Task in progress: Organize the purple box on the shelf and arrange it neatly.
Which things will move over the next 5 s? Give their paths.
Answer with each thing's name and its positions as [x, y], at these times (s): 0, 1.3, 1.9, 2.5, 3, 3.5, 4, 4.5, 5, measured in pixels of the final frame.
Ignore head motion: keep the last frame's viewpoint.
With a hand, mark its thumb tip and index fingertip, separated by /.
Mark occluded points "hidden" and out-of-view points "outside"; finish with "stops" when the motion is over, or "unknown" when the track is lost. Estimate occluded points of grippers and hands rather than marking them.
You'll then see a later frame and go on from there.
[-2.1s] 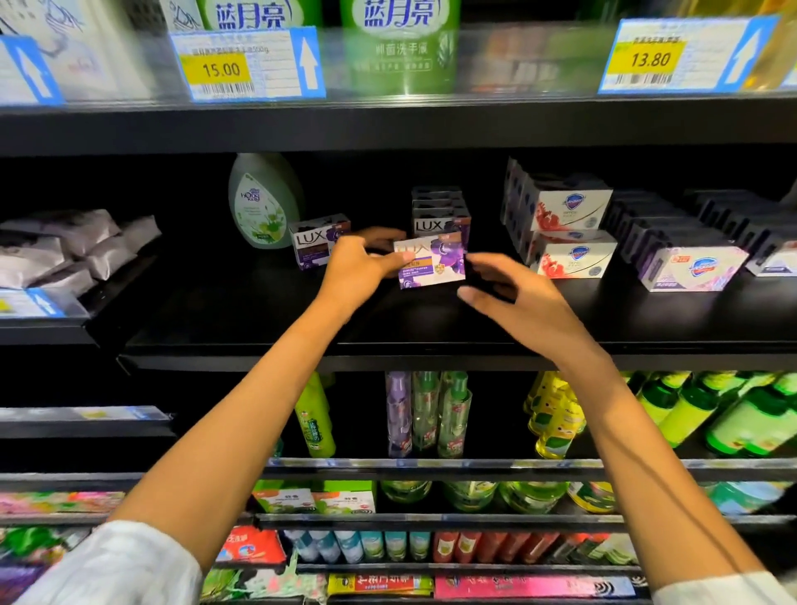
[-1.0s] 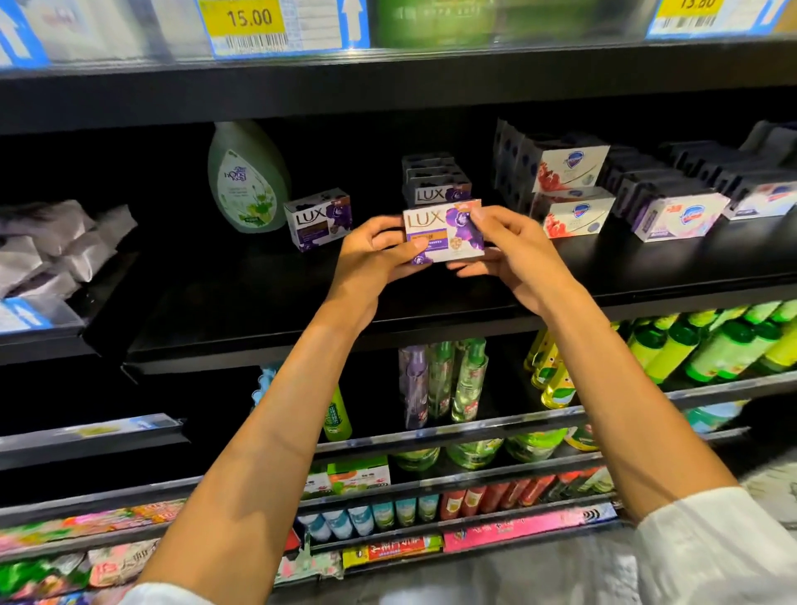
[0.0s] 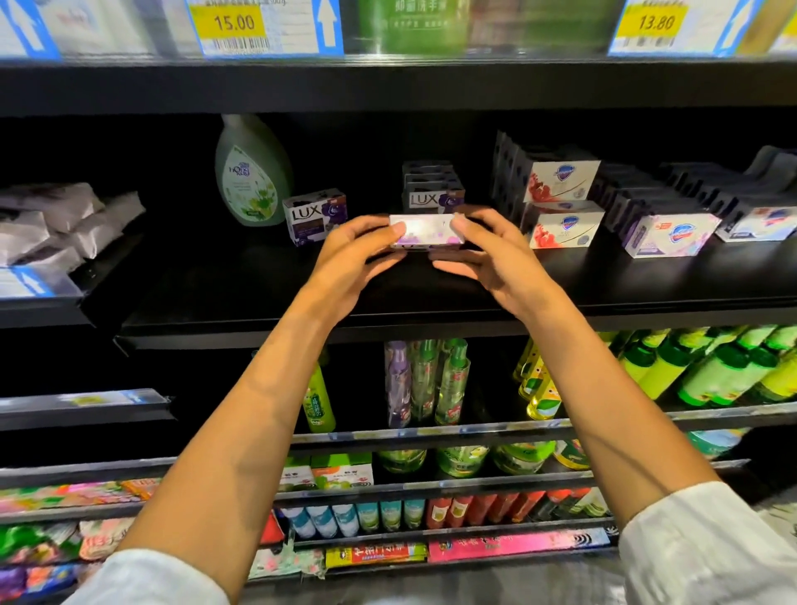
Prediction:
purple and white LUX soap box: [427, 232] [421, 243] [429, 242] [429, 240] [429, 244] [420, 247] [366, 255] [361, 254] [329, 237]
left hand: [401, 233]/[401, 230] [398, 219]/[404, 226] [405, 236]/[407, 222] [401, 235]/[400, 221] [409, 242]/[405, 211] [401, 254]/[398, 226] [346, 268]/[333, 237] [351, 268]/[336, 233] [328, 242]/[295, 223]
right hand: [453, 226]/[449, 220] [437, 250]/[443, 220] [450, 224]/[435, 228] [457, 215]/[444, 227] [453, 235]/[448, 225] [440, 248]/[450, 215] [421, 300]/[419, 279] [421, 328]/[417, 282] [421, 327]/[417, 282]

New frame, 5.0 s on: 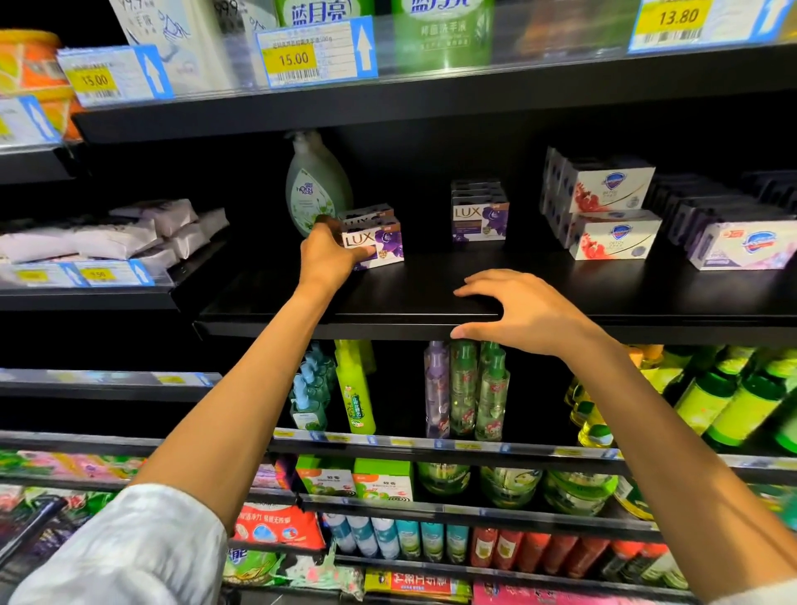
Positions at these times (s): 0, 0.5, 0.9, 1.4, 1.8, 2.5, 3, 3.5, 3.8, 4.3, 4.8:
purple and white LUX soap box: [481, 220] [481, 220] [481, 220] [479, 220] [475, 227] [485, 246] [480, 248] [487, 243] [482, 243] [487, 251] [480, 254]
left hand: [373, 250]/[345, 233] [373, 246]/[336, 232] [441, 308]/[438, 283] [444, 333]/[450, 295] [445, 333]/[450, 294] [462, 246]/[457, 234] [464, 260]/[454, 236] [456, 228]/[463, 236] [455, 242]/[457, 236] [459, 259]/[458, 234] [455, 259]/[455, 240]
right hand: [452, 328]/[453, 287] [454, 328]/[454, 289] [476, 255]/[474, 247] [477, 229]/[498, 204] [477, 236]/[496, 220] [503, 239]/[503, 233] [516, 208]/[494, 233] [508, 232]/[502, 234] [505, 230]/[500, 230] [505, 236]/[499, 235] [493, 248]/[500, 225]

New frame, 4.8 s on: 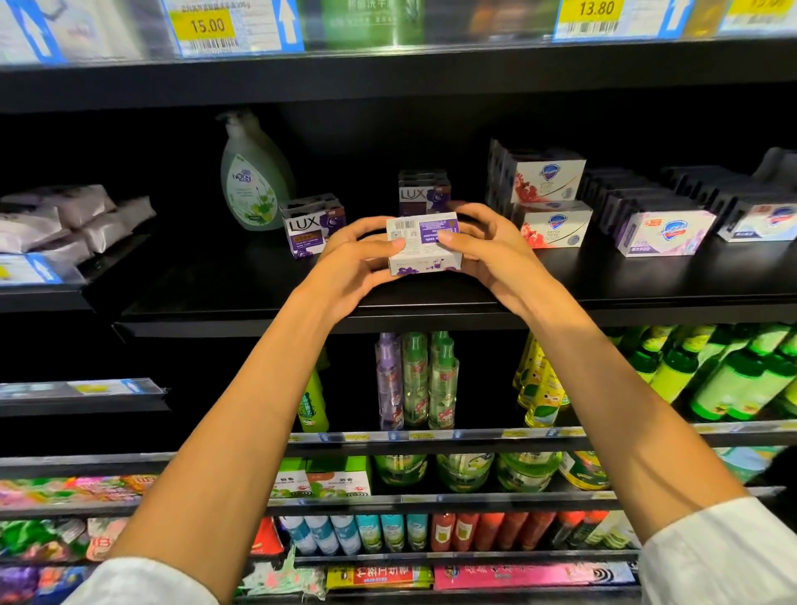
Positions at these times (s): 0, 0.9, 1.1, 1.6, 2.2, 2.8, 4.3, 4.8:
purple and white LUX soap box: [423, 243] [424, 241] [423, 241] [428, 240] [422, 245] [419, 244] [325, 242] [323, 237]
left hand: [401, 249]/[401, 230] [396, 223]/[407, 230] [397, 228]/[404, 228] [403, 238]/[403, 225] [406, 244]/[396, 218] [406, 245]/[400, 224] [327, 252]/[293, 234] [324, 245]/[286, 220]
right hand: [438, 238]/[445, 214] [437, 246]/[442, 221] [448, 209]/[434, 222] [441, 239]/[440, 227] [443, 220]/[440, 229] [438, 246]/[440, 223] [419, 319]/[417, 287] [419, 315]/[417, 291]

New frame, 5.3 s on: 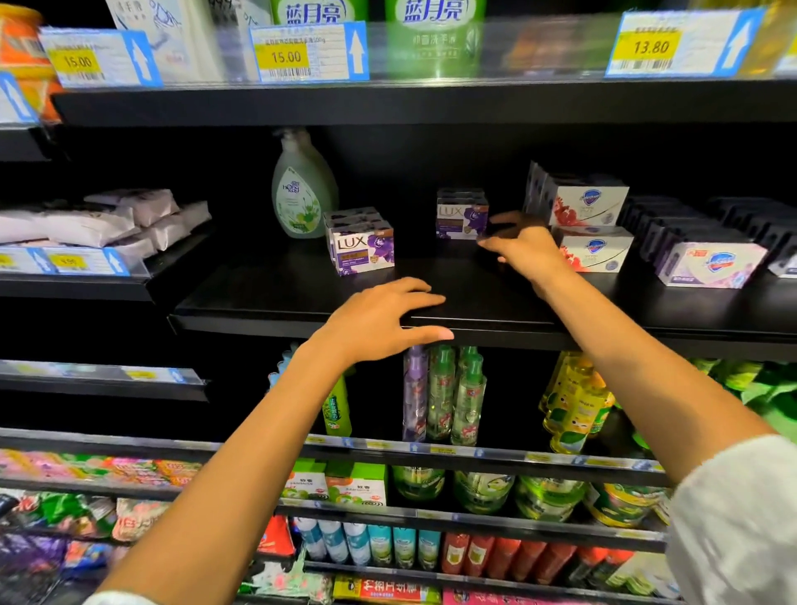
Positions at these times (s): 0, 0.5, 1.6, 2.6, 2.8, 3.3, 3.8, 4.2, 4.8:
purple and white LUX soap box: [462, 220] [457, 220] [475, 258] [471, 257] [469, 257] [466, 263] stops
left hand: [448, 328]/[443, 295] [448, 332]/[443, 295] [445, 253]/[436, 242] [446, 252]/[444, 247] [444, 251]/[447, 251] [442, 267]/[438, 246] [443, 259]/[439, 238] [442, 276]/[443, 247] [437, 239]/[448, 243]
right hand: [477, 241]/[487, 227] [459, 229]/[480, 207] [495, 248]/[492, 244] [493, 243]/[485, 254] [488, 251]/[482, 249] [488, 237]/[478, 246] [482, 263]/[489, 238] [483, 261]/[490, 236] [487, 273]/[492, 243]

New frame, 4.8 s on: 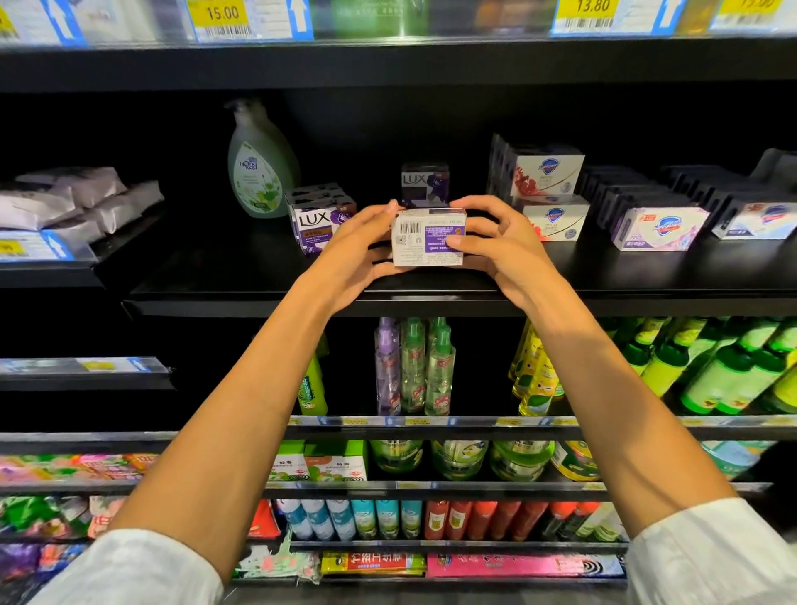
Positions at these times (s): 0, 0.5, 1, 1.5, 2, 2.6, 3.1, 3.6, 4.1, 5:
purple and white LUX soap box: [428, 238] [426, 232] [429, 228] [420, 232] [422, 236] [344, 247] [330, 232] stops
left hand: [398, 211]/[410, 216] [398, 219]/[407, 220] [396, 219]/[401, 210] [394, 236]/[394, 210] [403, 238]/[395, 209] [332, 253]/[312, 227] [320, 239]/[296, 217] [385, 271]/[370, 250] [396, 302]/[392, 264] [398, 300]/[394, 265]
right hand: [449, 243]/[454, 214] [451, 213]/[445, 211] [452, 226]/[450, 221] [442, 241]/[448, 208] [445, 239]/[447, 213] [411, 287]/[404, 254] [414, 308]/[403, 268] [428, 227]/[428, 221] [426, 194]/[443, 179] [420, 195]/[440, 188]

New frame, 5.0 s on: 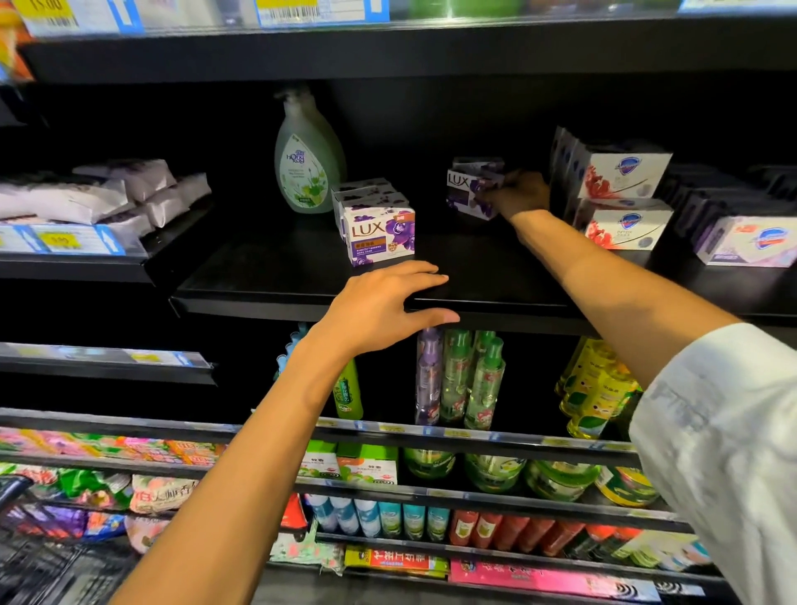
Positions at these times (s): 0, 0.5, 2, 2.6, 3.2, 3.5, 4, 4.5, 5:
purple and white LUX soap box: [473, 193] [499, 201] [498, 229] [493, 235] [491, 234] [485, 225] [491, 230] [487, 230] [488, 237]
left hand: [453, 312]/[446, 271] [450, 274]/[443, 258] [474, 221]/[473, 219] [469, 245]/[461, 216] [470, 243]/[471, 223] [463, 243]/[461, 218] [463, 206]/[474, 218] [462, 222]/[466, 223] [461, 213]/[466, 217]
right hand: [472, 193]/[494, 185] [514, 203]/[529, 200] [519, 222]/[515, 219] [522, 217]/[508, 218] [511, 239]/[520, 203] [511, 235]/[515, 214] [512, 242]/[522, 206] [524, 203]/[502, 216] [513, 233]/[507, 219]

